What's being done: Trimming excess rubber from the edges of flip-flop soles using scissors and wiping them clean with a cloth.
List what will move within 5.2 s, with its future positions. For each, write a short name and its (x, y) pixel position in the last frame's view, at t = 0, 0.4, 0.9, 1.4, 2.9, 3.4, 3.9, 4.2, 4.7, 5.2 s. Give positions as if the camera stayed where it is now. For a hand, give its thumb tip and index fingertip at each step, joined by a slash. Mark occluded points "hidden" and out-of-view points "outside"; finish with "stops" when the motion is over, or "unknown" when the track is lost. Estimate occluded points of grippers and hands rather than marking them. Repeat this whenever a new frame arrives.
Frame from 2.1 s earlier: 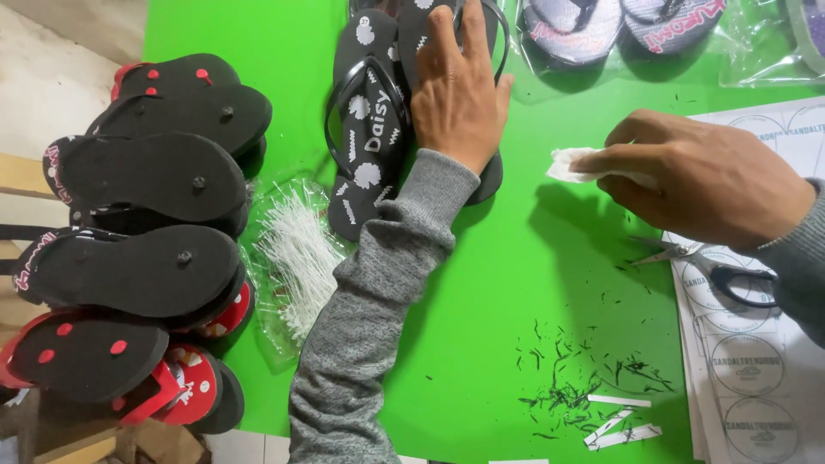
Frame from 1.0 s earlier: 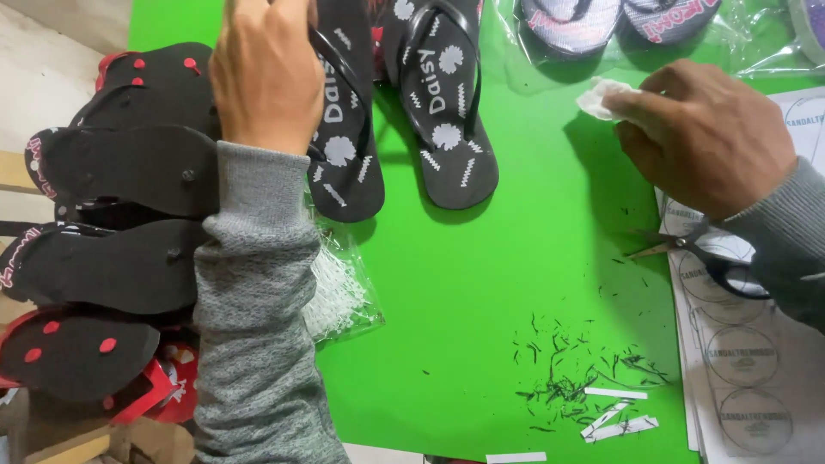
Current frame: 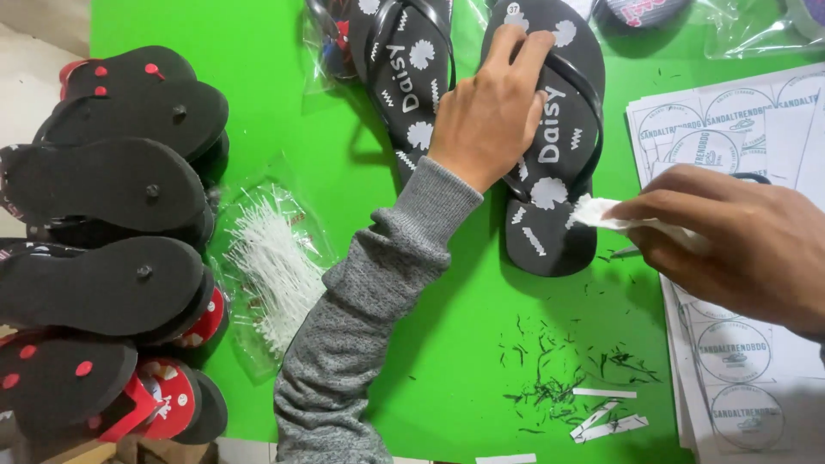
black Daisy flip-flop: (548, 129) (548, 133) (547, 131) (549, 135) (459, 157) (466, 194) (482, 213) (480, 153) (416, 146) (421, 169)
white wiping cloth: (619, 217) (540, 326) (505, 342) (530, 323) stops
black-handled scissors: (685, 242) (685, 242) (685, 242) (693, 235) (638, 201) (647, 199) (671, 195) (666, 200) (623, 276) (589, 274)
left hand: (541, 94)/(544, 49) (538, 99)/(539, 45) (538, 93)/(538, 42) (609, 72)/(518, 47) (374, 171)/(393, 146) (412, 207)/(354, 119) (489, 260)/(424, 161) (545, 217)/(563, 200) (492, 190)/(506, 204) (522, 278)/(491, 219)
right hand: (642, 239)/(614, 215) (571, 344)/(537, 331) (532, 359)/(509, 345) (745, 266)/(713, 192) (617, 251)/(629, 182) (628, 236)/(637, 173) (644, 240)/(646, 176) (634, 236)/(633, 184) (609, 308)/(620, 240) (607, 304)/(592, 248)

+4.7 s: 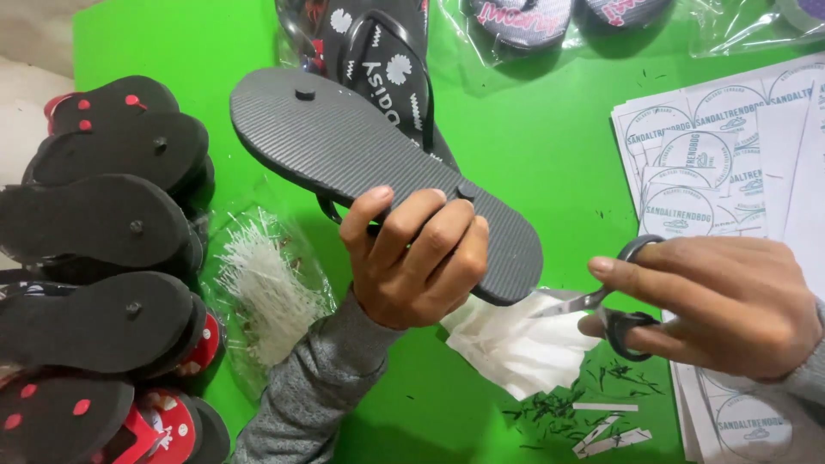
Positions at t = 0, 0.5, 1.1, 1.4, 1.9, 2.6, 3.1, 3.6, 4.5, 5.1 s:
black Daisy flip-flop: (384, 178) (394, 197) (393, 199) (393, 200) (391, 200) (387, 209) (392, 218) (395, 221) (401, 233) (403, 233)
black-handled scissors: (606, 299) (569, 292) (563, 292) (566, 292) (564, 291) (568, 289) (567, 292) (573, 280) (575, 284) (572, 289)
left hand: (464, 219)/(480, 232) (500, 307)/(470, 243) (496, 303)/(468, 244) (493, 303)/(468, 247) (499, 294)/(472, 242) (493, 262)/(476, 247) (486, 253)/(480, 253) (435, 215)/(444, 228) (444, 237)/(451, 247) (450, 236)/(451, 249)
right hand: (596, 330)/(602, 261) (594, 324)/(575, 267) (599, 311)/(572, 272) (600, 321)/(569, 266) (594, 314)/(571, 267) (589, 331)/(576, 267) (608, 321)/(576, 274) (616, 311)/(582, 255) (615, 327)/(580, 257) (616, 319)/(580, 263)

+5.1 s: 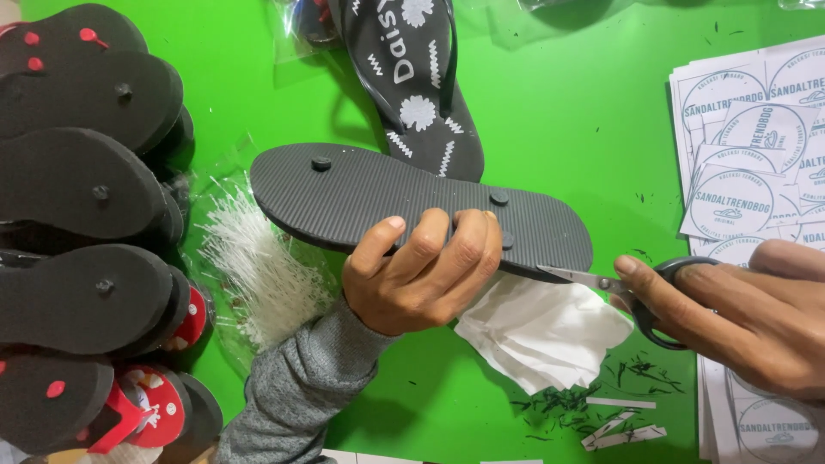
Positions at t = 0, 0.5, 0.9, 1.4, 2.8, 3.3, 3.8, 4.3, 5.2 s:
black Daisy flip-flop: (420, 210) (421, 211) (423, 212) (422, 212) (429, 214) (432, 216) (431, 217) (448, 205) (455, 215)
black-handled scissors: (619, 286) (618, 286) (617, 285) (616, 283) (605, 284) (604, 284) (601, 286) (608, 275) (610, 278)
left hand: (479, 217)/(477, 231) (480, 219)/(478, 233) (483, 218)/(478, 237) (486, 221)/(480, 239) (489, 222)/(491, 245) (489, 226)/(490, 245) (492, 225)/(491, 246) (461, 198)/(466, 220) (466, 205)/(470, 229)
right hand: (655, 315)/(622, 252) (653, 311)/(621, 253) (635, 319)/(615, 250) (652, 295)/(620, 250) (612, 312)/(615, 249) (619, 303)/(615, 249) (633, 309)/(612, 257) (649, 309)/(622, 247) (646, 308)/(618, 249)

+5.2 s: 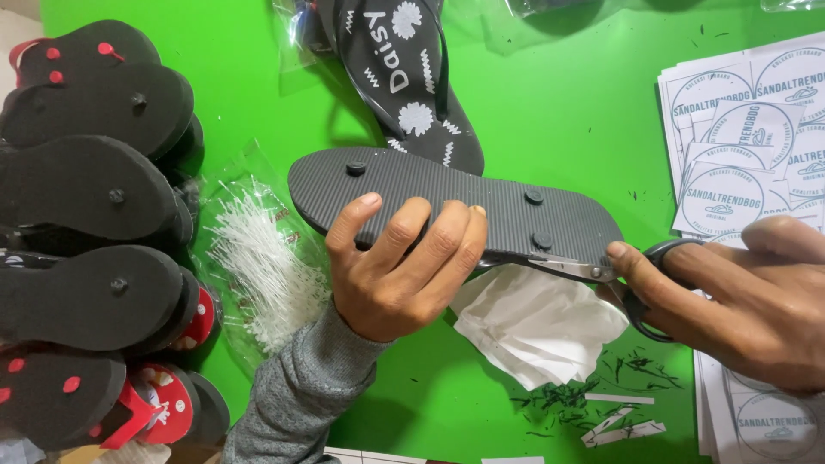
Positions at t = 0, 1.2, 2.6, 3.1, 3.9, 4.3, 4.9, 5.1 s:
black Daisy flip-flop: (455, 213) (465, 214) (434, 216) stops
black-handled scissors: (608, 275) (605, 275) (620, 262) (633, 305) stops
left hand: (465, 204)/(470, 226) (481, 210)/(479, 234) (526, 290)/(481, 221) (533, 266)/(470, 236) (540, 278)/(474, 237) stops
right hand: (645, 303)/(616, 246) (638, 295)/(614, 244) (623, 299)/(616, 229) (654, 328)/(644, 273) (643, 318)/(633, 264) (648, 313)/(636, 264) (643, 307)/(634, 262) (633, 318)/(639, 264)

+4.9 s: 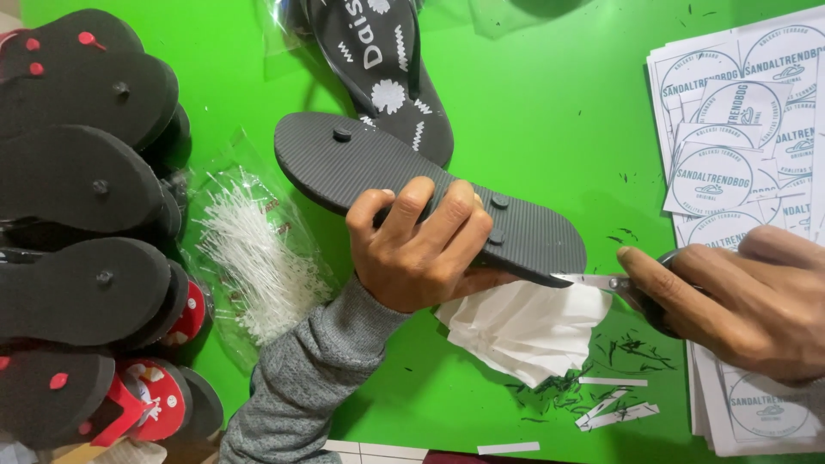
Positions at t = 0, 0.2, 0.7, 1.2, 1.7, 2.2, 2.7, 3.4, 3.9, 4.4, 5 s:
black Daisy flip-flop: (428, 198) (429, 201) (430, 202) (432, 202) (441, 237) (442, 238) (425, 228) (420, 229) stops
black-handled scissors: (624, 285) (625, 284) (623, 284) (625, 279) (654, 257) (654, 271) (624, 300) (606, 302) (602, 306) (598, 308) (595, 309)
left hand: (533, 265)/(466, 220) (533, 265)/(467, 222) (534, 269)/(468, 221) (490, 208)/(499, 219) (502, 291)/(502, 297) (501, 252)/(497, 262) (505, 255)/(498, 263) (497, 260)/(488, 273) stops
right hand: (634, 290)/(625, 246) (624, 302)/(629, 247) (633, 301)/(629, 254) (632, 291)/(636, 252) (622, 290)/(645, 232) (649, 276)/(641, 227) (639, 290)/(607, 256) (610, 289)/(593, 264) (610, 290)/(586, 266) (603, 298)/(597, 267) (608, 298)/(597, 272)

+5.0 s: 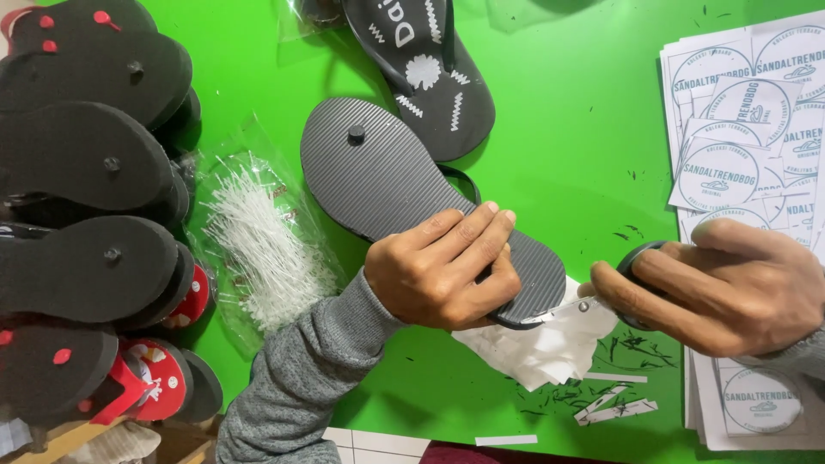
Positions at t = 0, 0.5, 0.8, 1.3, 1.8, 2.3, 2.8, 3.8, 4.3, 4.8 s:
black Daisy flip-flop: (427, 213) (428, 211) (428, 213) (430, 214) (438, 206) (403, 234) (450, 250) (519, 281) (520, 288) (517, 289)
black-handled scissors: (599, 302) (599, 304) (599, 303) (606, 294) (600, 281) (633, 237) (615, 237) (636, 189) (639, 191) (643, 194)
left hand: (507, 251)/(498, 258) (508, 251)/(499, 258) (508, 250)/(498, 258) (503, 256)/(496, 257) (530, 305)/(523, 225) (546, 252)/(468, 135) (582, 256)/(482, 164) (505, 205)/(503, 158) (516, 215)/(520, 174) (519, 216)/(527, 172)
right hand: (612, 291)/(603, 264) (607, 295)/(595, 265) (615, 287)/(603, 261) (596, 290)/(590, 251) (618, 264)/(608, 242) (607, 291)/(624, 217) (582, 264)/(625, 221) (621, 233)/(631, 173) (633, 224)/(634, 159) (653, 219)/(645, 166)

